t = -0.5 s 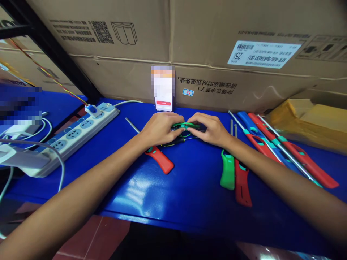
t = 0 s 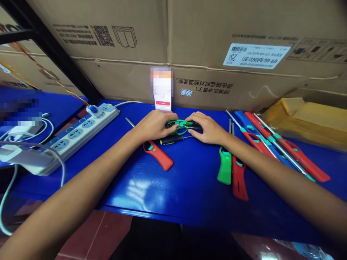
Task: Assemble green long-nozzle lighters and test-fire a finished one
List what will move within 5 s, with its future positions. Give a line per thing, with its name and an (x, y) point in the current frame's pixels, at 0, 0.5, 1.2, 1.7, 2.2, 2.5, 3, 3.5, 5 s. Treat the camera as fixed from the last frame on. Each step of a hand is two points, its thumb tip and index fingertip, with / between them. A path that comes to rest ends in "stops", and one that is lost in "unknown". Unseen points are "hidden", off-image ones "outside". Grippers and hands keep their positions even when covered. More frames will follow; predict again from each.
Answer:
left hand: (178, 125)/(177, 126) (178, 126)/(176, 127) (177, 125)/(176, 124) (176, 125)/(175, 125) (175, 126)/(176, 125) (175, 128)/(176, 129) (174, 130)/(175, 129) (177, 133)/(176, 131) (176, 135)/(177, 132)
right hand: (189, 130)/(185, 126) (197, 129)/(190, 120) (198, 125)/(196, 127) (196, 123)/(195, 124) (193, 125)/(187, 124) (191, 126)/(187, 125) (191, 127)/(187, 126) (190, 129)/(188, 129) (190, 130)/(189, 129)

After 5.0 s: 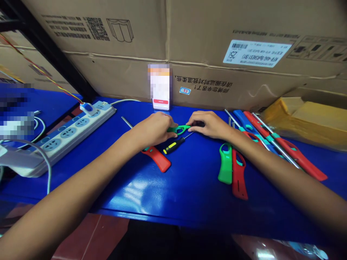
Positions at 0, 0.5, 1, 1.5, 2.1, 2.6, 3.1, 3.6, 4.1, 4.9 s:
green long-nozzle lighter: (179, 129) (182, 130) (179, 128) (178, 123) (177, 124) (177, 122) stops
left hand: (174, 134)/(175, 132) (177, 135)/(177, 132) (175, 134)/(176, 127) (170, 129)/(171, 124) (167, 130)/(170, 125) (169, 127)/(172, 122) (173, 127)/(174, 120) (178, 128)/(174, 126) (176, 124)/(174, 122) (179, 126)/(175, 124)
right hand: (188, 129)/(188, 128) (187, 130)/(183, 129) (189, 126)/(185, 127) (192, 122)/(187, 122) (189, 125)/(184, 122) (192, 122)/(185, 122) (193, 122)/(189, 122) (191, 123)/(187, 123) (191, 122)/(187, 121) (191, 122)/(182, 123)

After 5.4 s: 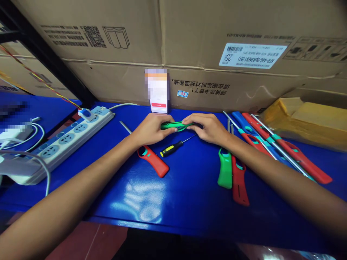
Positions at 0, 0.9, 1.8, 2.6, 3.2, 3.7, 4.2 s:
green long-nozzle lighter: (177, 126) (180, 123) (181, 124) (183, 124) (184, 123) (185, 123) (185, 126)
left hand: (177, 130)/(173, 130) (182, 130)/(172, 123) stops
right hand: (188, 127)/(183, 127) (200, 123)/(186, 123) (198, 125)/(186, 125) (190, 125)/(184, 122) (189, 126)/(189, 122) (189, 125)/(190, 124) (189, 128)/(188, 127)

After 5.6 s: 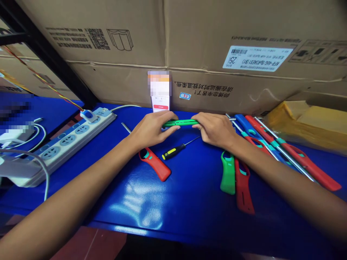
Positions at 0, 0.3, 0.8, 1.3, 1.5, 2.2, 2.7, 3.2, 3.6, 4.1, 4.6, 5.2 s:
green long-nozzle lighter: (181, 123) (181, 127) (180, 129) (180, 131) (183, 131) (184, 133) (182, 136) (186, 133) (185, 129) (185, 129) (185, 131) (183, 130)
left hand: (179, 127)/(177, 123) (180, 131)/(180, 127) (177, 128)/(178, 131) (175, 127)/(177, 132) (177, 127)/(177, 133) (181, 126)/(176, 134) (189, 131)/(183, 134) (191, 127)/(184, 130) (185, 135)/(184, 129) (179, 134)/(184, 129) (178, 135)/(182, 134) (177, 136)/(179, 129)
right hand: (195, 124)/(192, 124) (194, 128)/(189, 124) (189, 131)/(184, 127) (192, 132)/(184, 131) (194, 131)/(188, 132) (197, 131)/(191, 133) (195, 131)/(189, 134) (196, 131)/(190, 133) (192, 131)/(189, 129) (191, 130)/(185, 128) (190, 132)/(185, 133) (191, 133)/(186, 129)

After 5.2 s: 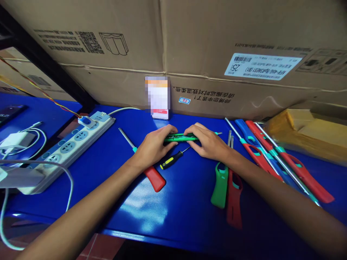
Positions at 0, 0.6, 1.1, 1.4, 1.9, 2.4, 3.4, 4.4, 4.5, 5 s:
left hand: (176, 143)/(178, 136) (177, 141)/(178, 140) (177, 144)/(176, 139) (175, 134)/(178, 132) (167, 130)/(170, 126) (171, 134)/(178, 128) (167, 137)/(171, 138) (170, 141)/(171, 141) stops
right hand: (189, 140)/(185, 138) (188, 138)/(181, 136) (184, 146)/(181, 138) (188, 134)/(182, 133) (191, 130)/(186, 126) (189, 133)/(182, 129) (186, 139)/(178, 132) (188, 139)/(183, 141) (188, 140)/(185, 140) (188, 139)/(186, 141)

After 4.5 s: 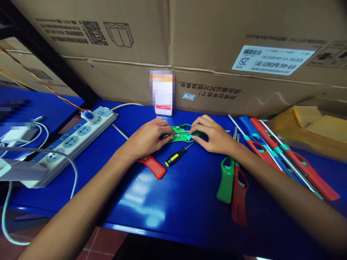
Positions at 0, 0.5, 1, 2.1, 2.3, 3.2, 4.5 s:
left hand: (174, 137)/(175, 137) (173, 137)/(175, 137) (173, 137)/(176, 137) (174, 127)/(176, 126) (177, 126)/(181, 125) (176, 125)/(181, 123) (172, 139)/(174, 137)
right hand: (193, 136)/(189, 136) (192, 135)/(190, 138) (193, 134)/(190, 135) (194, 131)/(191, 133) (194, 130)/(191, 132) (192, 130)/(190, 133) (200, 122)/(197, 123)

